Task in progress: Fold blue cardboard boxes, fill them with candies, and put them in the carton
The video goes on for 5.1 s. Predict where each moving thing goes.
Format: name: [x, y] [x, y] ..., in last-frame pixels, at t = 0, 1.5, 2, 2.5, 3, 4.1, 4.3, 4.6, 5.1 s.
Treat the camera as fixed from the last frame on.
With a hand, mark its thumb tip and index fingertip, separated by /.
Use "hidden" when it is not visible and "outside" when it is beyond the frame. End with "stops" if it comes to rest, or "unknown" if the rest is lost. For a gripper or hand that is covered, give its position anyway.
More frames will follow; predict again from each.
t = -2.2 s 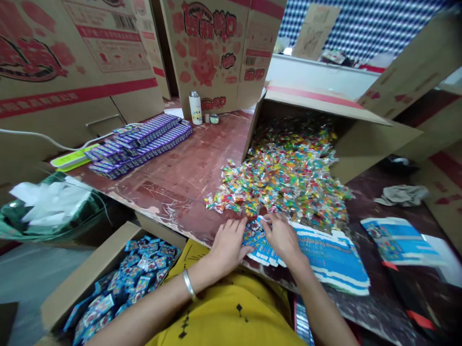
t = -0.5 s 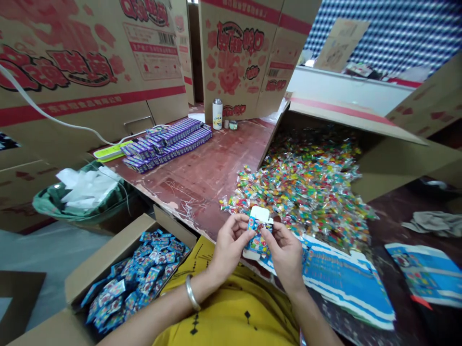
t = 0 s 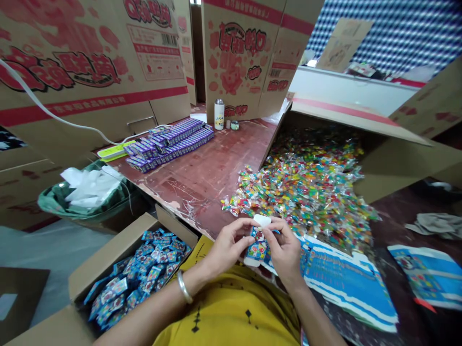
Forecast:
small blue candy box: [259, 241] [256, 226] [262, 229] [265, 230] [263, 242] [255, 236] [232, 244] hidden hidden
left hand: [256, 240]/[258, 226] [250, 231]/[247, 219] [261, 240]/[259, 233] [265, 238]/[259, 212] [264, 241]/[256, 223] [256, 233]/[252, 218] [232, 242]/[236, 227] [141, 284]/[154, 269] [226, 250]/[234, 246]
right hand: [266, 230]/[268, 230] [311, 210]/[309, 210] [297, 213]/[299, 216] [273, 224]/[270, 212] [269, 226]/[273, 220] [251, 250]/[255, 215] [244, 260]/[251, 213] unknown

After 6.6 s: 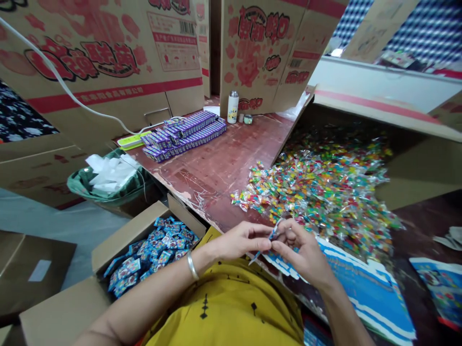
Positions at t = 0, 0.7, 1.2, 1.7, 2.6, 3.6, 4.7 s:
small blue candy box: [268, 240] [266, 232] [263, 242] [260, 243] [260, 227] [269, 233] [268, 237]
left hand: [275, 244]/[282, 241] [266, 229]/[262, 209] [265, 233]/[257, 217] [264, 240]/[264, 218] [253, 229]/[253, 222] [265, 242]/[270, 232] [268, 242]/[263, 219]
right hand: [272, 243]/[274, 235] [275, 228]/[279, 215] [273, 224]/[277, 221] [269, 221]/[273, 229] [315, 226]/[310, 225] [285, 223]/[282, 225] [273, 221]/[275, 225]

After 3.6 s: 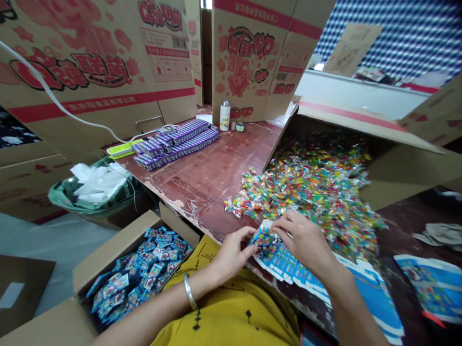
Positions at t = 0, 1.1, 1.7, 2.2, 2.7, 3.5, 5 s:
small blue candy box: [263, 238] [261, 242] [254, 239] [177, 267] hidden hidden hidden
small blue candy box: hidden hidden hidden [262, 251] [262, 251] [276, 242] [266, 245]
left hand: [259, 247]/[263, 237] [261, 247]/[256, 225] [256, 240]/[254, 221] [179, 274]/[190, 261] [234, 251]/[235, 248] [271, 266]/[266, 243] [271, 256]/[277, 251]
right hand: [277, 228]/[275, 230] [265, 227]/[267, 230] [255, 261]/[256, 219] unknown

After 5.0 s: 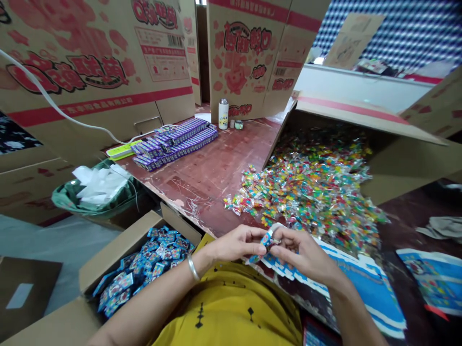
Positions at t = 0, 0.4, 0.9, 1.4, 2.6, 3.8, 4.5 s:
small blue candy box: [264, 243] [263, 232] [258, 244] [256, 246] [260, 230] [260, 243] [258, 243]
left hand: [269, 253]/[276, 249] [264, 230]/[262, 219] [261, 243]/[260, 228] [258, 246]/[256, 226] [261, 244]/[258, 233] [262, 242]/[252, 223] [260, 244]/[262, 221]
right hand: [270, 250]/[272, 253] [270, 231]/[271, 220] [267, 232]/[266, 234] [262, 228]/[265, 231] [300, 207]/[301, 206] [266, 225]/[270, 227] [267, 226]/[268, 233]

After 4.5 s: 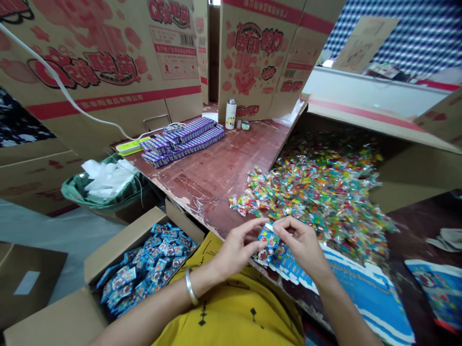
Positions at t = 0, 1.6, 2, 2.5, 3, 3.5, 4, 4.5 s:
small blue candy box: hidden [270, 249] [283, 241] [291, 240] [276, 246] [269, 234] [271, 244] [263, 245]
left hand: [269, 246]/[270, 222] [254, 247]/[255, 244] [280, 264]/[277, 251] [294, 265]/[286, 228] [282, 257]/[290, 245] [271, 234]/[268, 225] [270, 245]/[273, 230] [265, 242]/[264, 225]

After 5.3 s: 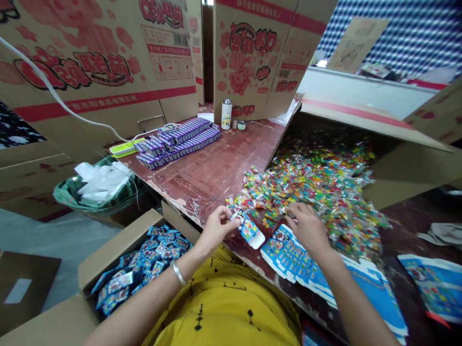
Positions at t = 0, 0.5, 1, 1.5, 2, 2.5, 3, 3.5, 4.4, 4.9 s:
small blue candy box: [248, 229] [235, 214] [239, 222] [251, 233] [257, 231] [257, 232] [259, 228] [261, 239] [254, 236] hidden
left hand: [243, 223]/[233, 218] [238, 223]/[237, 218] [240, 226]/[240, 223] [251, 239]/[252, 235] [255, 239]/[256, 232] [258, 244]/[260, 234] [257, 240]/[255, 214] [263, 240]/[250, 221] [257, 236]/[253, 218] [138, 288]/[159, 268]
right hand: [286, 217]/[283, 213] [268, 222]/[269, 221] [270, 220]/[270, 220] [265, 224]/[261, 227] [269, 222]/[265, 214] [268, 220]/[264, 217] [279, 218]/[266, 218] [268, 223]/[271, 220] [253, 250]/[257, 217] unknown

